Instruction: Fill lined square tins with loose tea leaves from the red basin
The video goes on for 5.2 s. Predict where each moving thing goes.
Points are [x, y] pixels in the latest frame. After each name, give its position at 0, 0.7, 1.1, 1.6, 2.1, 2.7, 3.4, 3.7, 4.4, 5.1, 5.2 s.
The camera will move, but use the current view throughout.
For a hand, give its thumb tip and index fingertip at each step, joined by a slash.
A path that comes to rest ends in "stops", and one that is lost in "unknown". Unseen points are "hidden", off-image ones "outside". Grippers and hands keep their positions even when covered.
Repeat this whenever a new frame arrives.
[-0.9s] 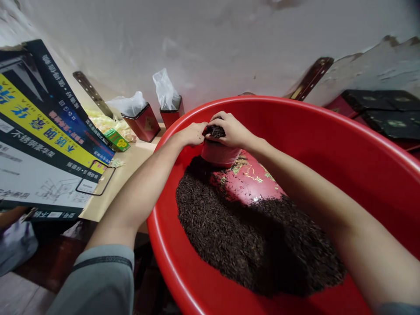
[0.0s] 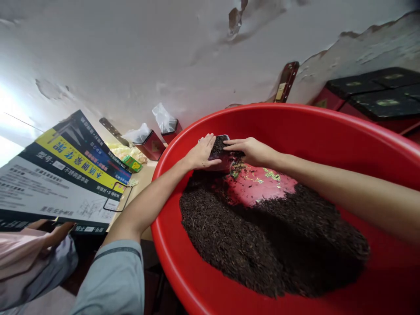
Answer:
left hand: [221, 161]/[216, 138] [223, 141]/[220, 131] [232, 141]/[225, 127] [226, 128]/[227, 118] [235, 128]/[229, 125] [229, 123]/[228, 123] [239, 117]/[233, 118] [240, 116]/[235, 118] [228, 111]/[218, 113] [207, 168]/[203, 166] [209, 173]/[205, 169]
right hand: [240, 154]/[221, 150] [243, 254]/[228, 218] [239, 256]/[229, 225] [248, 225]/[250, 230] [252, 231]/[249, 219] [256, 231]/[250, 222] [257, 229]/[250, 215] [257, 228]/[253, 216] [250, 188]/[243, 180] [237, 172]/[244, 163] [235, 180]/[241, 170]

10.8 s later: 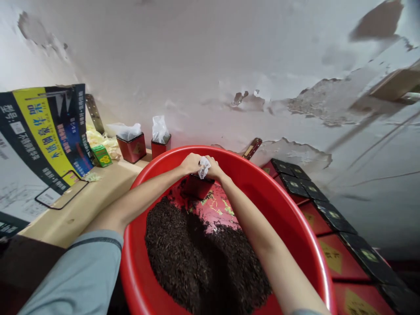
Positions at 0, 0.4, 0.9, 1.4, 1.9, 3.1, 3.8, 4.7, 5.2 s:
red square tea tin with plastic liner: [199, 183] [199, 184] [199, 188] [206, 190] [211, 222] [207, 209] stops
left hand: [202, 167]/[203, 167] [200, 171]/[205, 171] [199, 197]/[195, 168] [204, 196]/[209, 169] [205, 200]/[211, 198] [201, 191]/[202, 190] [201, 209]/[219, 189] [210, 199]/[215, 196] [209, 200]/[213, 199]
right hand: [197, 172]/[199, 163] [198, 168]/[200, 167] [206, 165]/[209, 158] [214, 175]/[208, 161] [203, 210]/[188, 198] [210, 184]/[206, 171] [213, 186]/[218, 185] [212, 202]/[218, 189] [211, 205]/[212, 202]

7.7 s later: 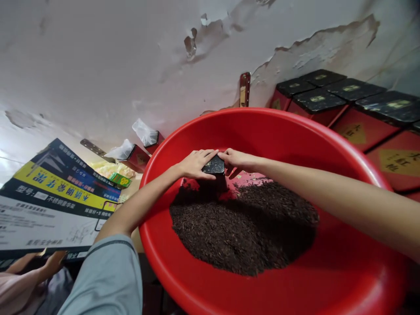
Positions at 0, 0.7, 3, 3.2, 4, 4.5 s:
red square tea tin with plastic liner: [213, 178] [215, 176] hidden [357, 142] [354, 133] [354, 133]
black square tin lid: [213, 164] [216, 165] hidden [361, 122] [353, 119] [353, 119]

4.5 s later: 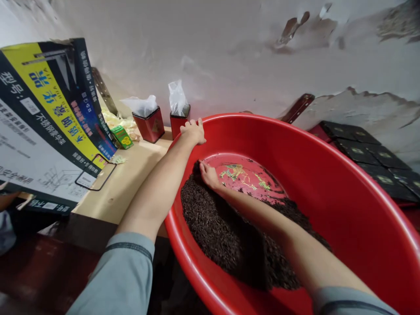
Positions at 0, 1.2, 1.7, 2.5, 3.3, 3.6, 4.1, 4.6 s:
red square tea tin with plastic liner: [179, 123] [181, 114] [175, 119] [245, 165] [248, 164] [249, 165] stops
left hand: [206, 142]/[198, 118] [193, 122]/[190, 116] [185, 121]/[176, 123] [242, 163]/[241, 156] [244, 133]/[245, 128] [256, 138]/[259, 123] [244, 136]/[252, 119] [246, 137]/[258, 124]
right hand: [194, 166]/[195, 165] [212, 206]/[204, 204] [291, 206]/[291, 216] unknown

